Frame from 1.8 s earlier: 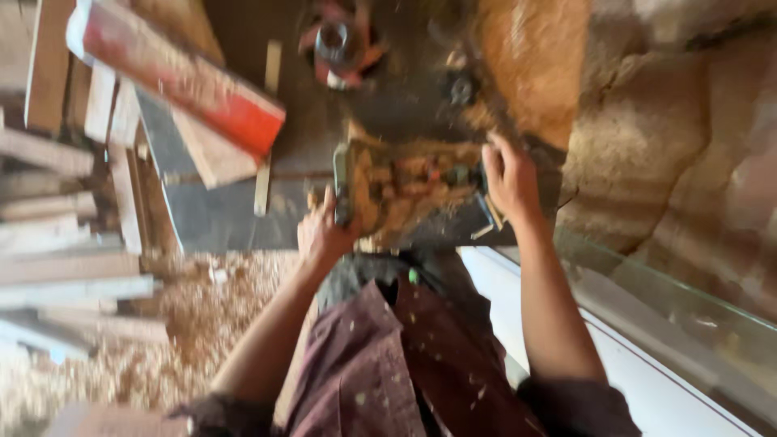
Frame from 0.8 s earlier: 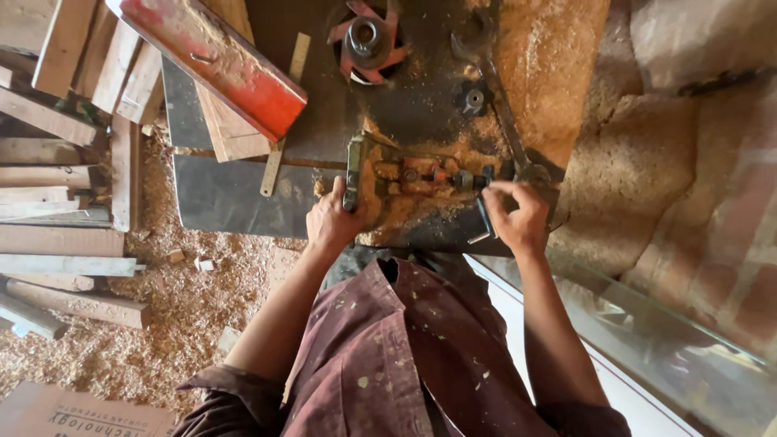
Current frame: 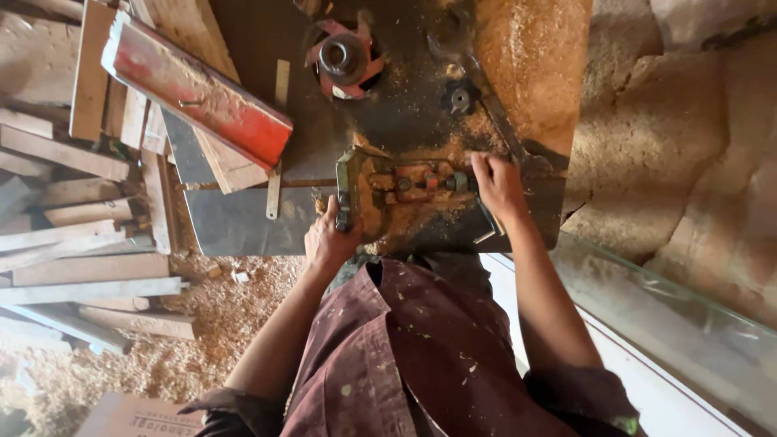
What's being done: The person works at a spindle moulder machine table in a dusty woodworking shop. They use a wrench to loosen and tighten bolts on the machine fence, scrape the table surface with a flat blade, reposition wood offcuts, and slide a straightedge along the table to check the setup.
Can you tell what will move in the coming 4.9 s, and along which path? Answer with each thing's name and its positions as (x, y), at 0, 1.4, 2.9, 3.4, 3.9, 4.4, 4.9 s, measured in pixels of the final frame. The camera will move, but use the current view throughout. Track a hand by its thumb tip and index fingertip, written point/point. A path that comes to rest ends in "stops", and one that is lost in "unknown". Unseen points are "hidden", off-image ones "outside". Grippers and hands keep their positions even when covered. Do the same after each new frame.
left hand: (363, 216)/(334, 191) (366, 210)/(344, 199) (366, 209)/(345, 201) (372, 207)/(354, 204) (383, 207)/(365, 206) (385, 217)/(370, 207) (387, 211)/(369, 209)
right hand: (472, 155)/(467, 153) (522, 142)/(514, 181) (473, 156)/(477, 144) (493, 143)/(499, 144) (394, 200)/(393, 177) (417, 198)/(419, 186) (441, 164)/(439, 157)

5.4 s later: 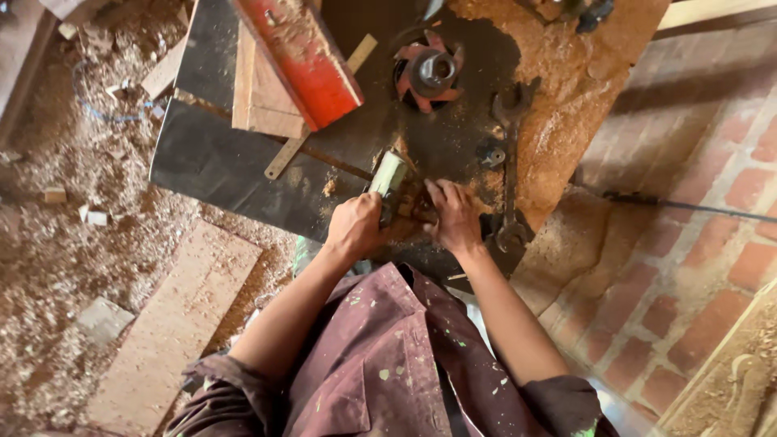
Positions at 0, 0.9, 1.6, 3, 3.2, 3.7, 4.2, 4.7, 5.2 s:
T-handle socket wrench: (459, 276) (459, 276) (459, 276) (467, 256) (468, 257) (478, 277) stops
left hand: (402, 228)/(372, 210) (400, 227)/(378, 205) (385, 218)/(361, 209) (380, 215)/(356, 201) (382, 214)/(358, 201) (422, 232)/(428, 218) (441, 221)/(446, 216) (431, 223)/(443, 209) (383, 148)/(378, 174)
right hand: (423, 227)/(429, 179) (426, 226)/(435, 184) (498, 218)/(500, 209) (462, 260)/(475, 261) (472, 257)/(482, 257) (478, 207)/(489, 192) (471, 216)/(475, 203) (466, 212)/(470, 204) (470, 218)/(462, 228)

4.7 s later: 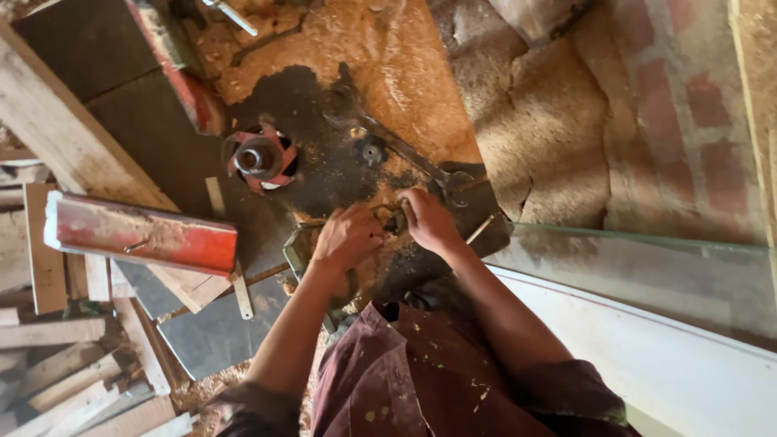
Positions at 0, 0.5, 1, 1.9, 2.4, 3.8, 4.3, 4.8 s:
green and red cast-iron fence bracket: (346, 239) (353, 241) (361, 250) (312, 316) (281, 354) (252, 328) (246, 329) (226, 331)
small metal washer: hidden hidden (358, 251) (319, 322) hidden (270, 321) hidden hidden
left hand: (380, 238)/(380, 218) (287, 228)/(310, 241) (290, 259)/(317, 266) (237, 335)/(268, 338) (201, 385)/(240, 387) (181, 300)/(215, 324) (150, 360)/(168, 352) (182, 364)/(192, 357)
right hand: (402, 200)/(399, 191) (411, 200)/(417, 211) (432, 214)/(444, 230) (385, 290)/(389, 291) (344, 286)/(352, 302) (312, 281)/(319, 290) (256, 322)/(259, 320) (222, 310)/(222, 301)

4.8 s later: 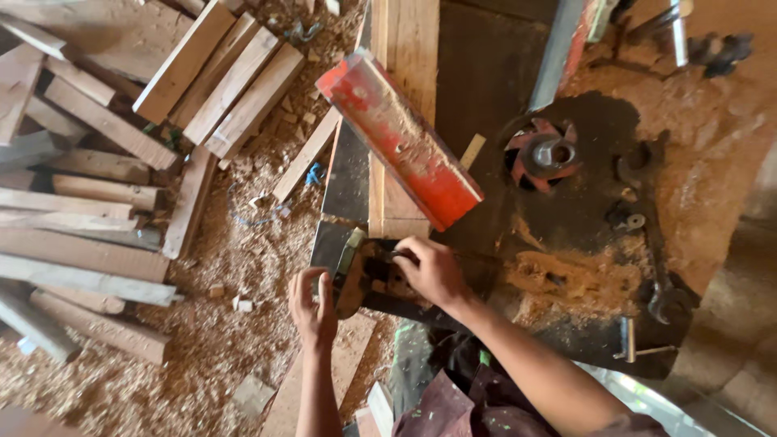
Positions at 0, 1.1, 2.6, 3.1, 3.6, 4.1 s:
green and red cast-iron fence bracket: (382, 277) (383, 280) (396, 278) (397, 284) (387, 287) (380, 277)
flat steel ruler: (447, 188) (447, 188) (447, 188) (442, 196) (496, 264) (713, 314)
left hand: (323, 276)/(324, 273) (334, 258)/(309, 260) (365, 253)/(340, 261) (356, 264)/(340, 283) (359, 267)/(334, 280) (338, 258)/(315, 271)
right hand: (397, 257)/(403, 249) (584, 311)/(587, 307) (402, 242)/(398, 242) (420, 239)/(416, 239) (460, 269)/(460, 258) (700, 315)/(711, 309)

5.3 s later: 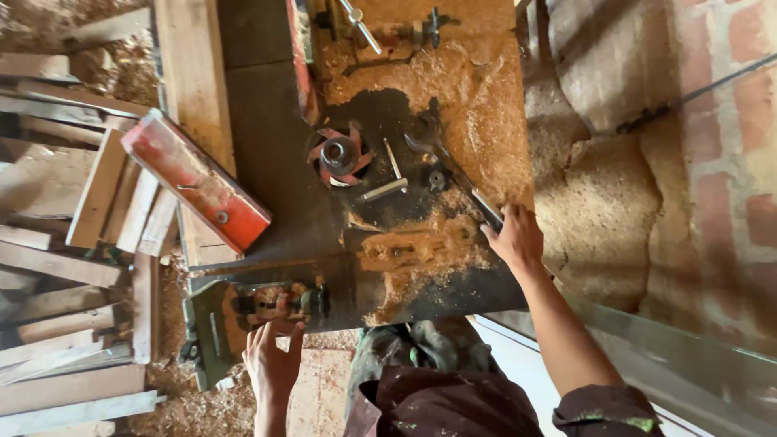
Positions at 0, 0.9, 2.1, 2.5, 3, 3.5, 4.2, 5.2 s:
flat steel ruler: (493, 214) hidden (517, 206) (428, 207) (568, 283) (481, 278) (364, 353) (404, 286)
large double open-ended wrench: (461, 180) (445, 104) stops
black star knob: (437, 181) (437, 181) (307, 224) (299, 221) hidden hidden hidden hidden
left hand: (301, 326)/(289, 332) (343, 325)/(332, 324) (306, 223)/(290, 225) (306, 226)/(293, 222) (338, 220)/(328, 212) (336, 206)/(324, 204) (337, 201)/(324, 193) (333, 195)/(322, 197)
right hand: (480, 224)/(504, 208) (515, 114)/(518, 109) (508, 239)/(508, 237) (436, 231)/(431, 234) (550, 308)/(549, 308) (475, 310)/(474, 308) (381, 393)/(381, 391) (409, 318)/(411, 323)

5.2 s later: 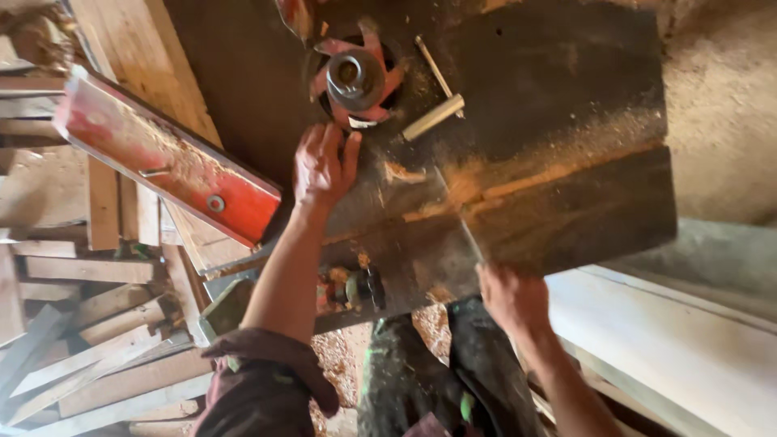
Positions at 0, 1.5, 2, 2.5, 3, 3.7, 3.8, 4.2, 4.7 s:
flat steel ruler: (469, 237) (486, 242) (542, 189) (640, 204) (627, 215) (605, 234) (597, 229) (611, 235) (612, 211)
right hand: (478, 274)/(481, 279) (487, 272)/(498, 281) (559, 223)/(553, 219) (637, 198)/(630, 180) (704, 218)/(703, 233) (519, 213)/(526, 214) (516, 210)/(530, 209) (559, 208)/(559, 206) (532, 188)/(524, 201)

